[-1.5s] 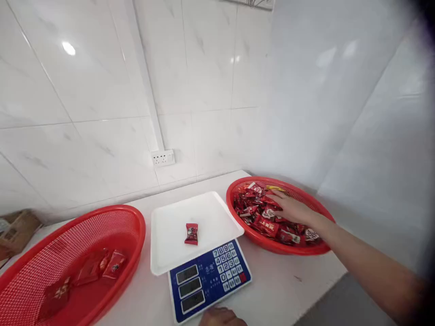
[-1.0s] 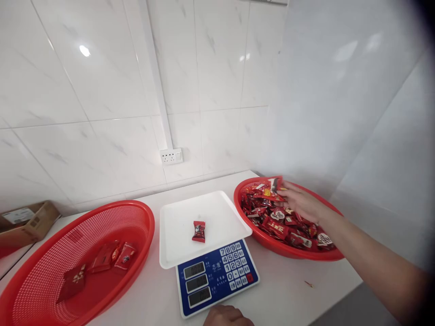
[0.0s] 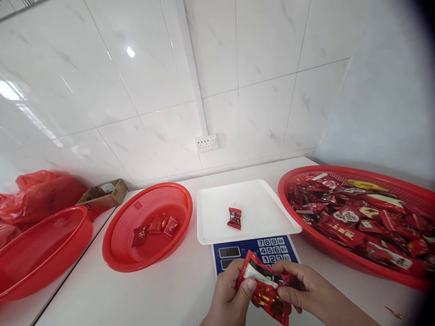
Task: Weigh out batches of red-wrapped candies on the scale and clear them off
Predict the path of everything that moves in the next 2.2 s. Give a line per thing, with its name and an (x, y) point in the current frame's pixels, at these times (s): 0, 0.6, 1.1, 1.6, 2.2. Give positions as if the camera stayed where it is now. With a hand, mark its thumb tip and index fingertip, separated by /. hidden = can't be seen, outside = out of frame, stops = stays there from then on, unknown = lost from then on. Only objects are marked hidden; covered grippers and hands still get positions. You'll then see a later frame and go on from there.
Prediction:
red snack packet with yellow print: (265, 286) (267, 301) (268, 297) (267, 274) (247, 221)
left hand: (253, 276)/(261, 270) (264, 289)/(260, 287) (275, 296)/(269, 291) (260, 279)/(252, 259) (249, 299)/(252, 302)
right hand: (271, 284)/(264, 279) (270, 291)/(278, 306) (272, 296)/(278, 307) (273, 263)/(263, 257) (256, 228)/(252, 216)

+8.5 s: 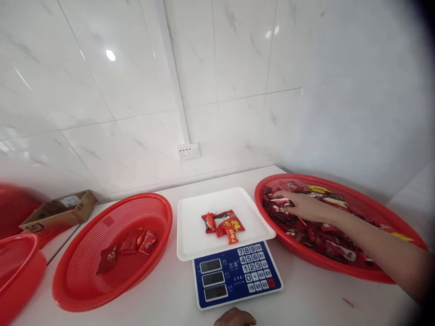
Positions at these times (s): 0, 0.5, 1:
red packet with white label: hidden (290, 192) (275, 202)
right hand: (286, 206)/(272, 196) (285, 194)/(283, 183) (270, 203)/(266, 196)

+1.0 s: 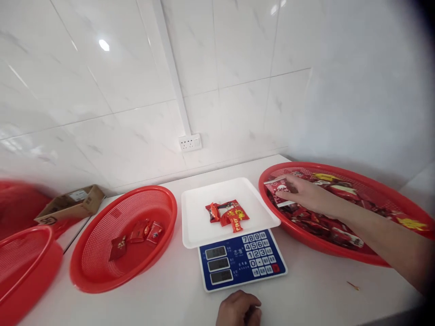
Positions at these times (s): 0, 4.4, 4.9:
red packet with white label: (279, 190) (220, 227) (220, 227)

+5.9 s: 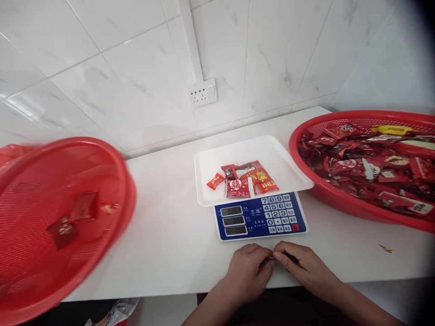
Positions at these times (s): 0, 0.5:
left hand: (271, 261)/(276, 263) (229, 203)/(233, 198)

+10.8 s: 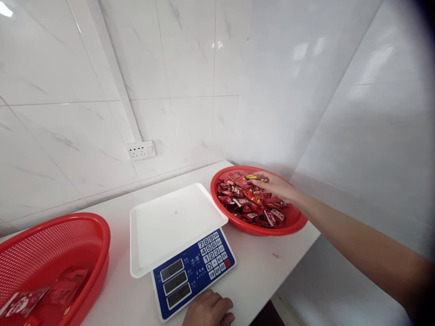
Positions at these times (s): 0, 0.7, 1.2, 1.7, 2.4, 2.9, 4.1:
plain red packet: hidden (245, 186) (203, 209) (179, 218) stops
red printed candy packet: hidden hidden hidden hidden hidden (252, 197) (181, 209)
left hand: (230, 312)/(230, 309) (232, 314)/(229, 310) (231, 325)/(229, 313) (234, 314)/(227, 309) (229, 312)/(229, 306) (230, 314)/(230, 307) (232, 325)/(231, 312)
right hand: (252, 180)/(250, 178) (249, 185)/(239, 179) (190, 204)/(191, 209) (232, 185)/(228, 183) (268, 202)/(256, 196) (253, 202)/(254, 201) (176, 218)/(174, 209)

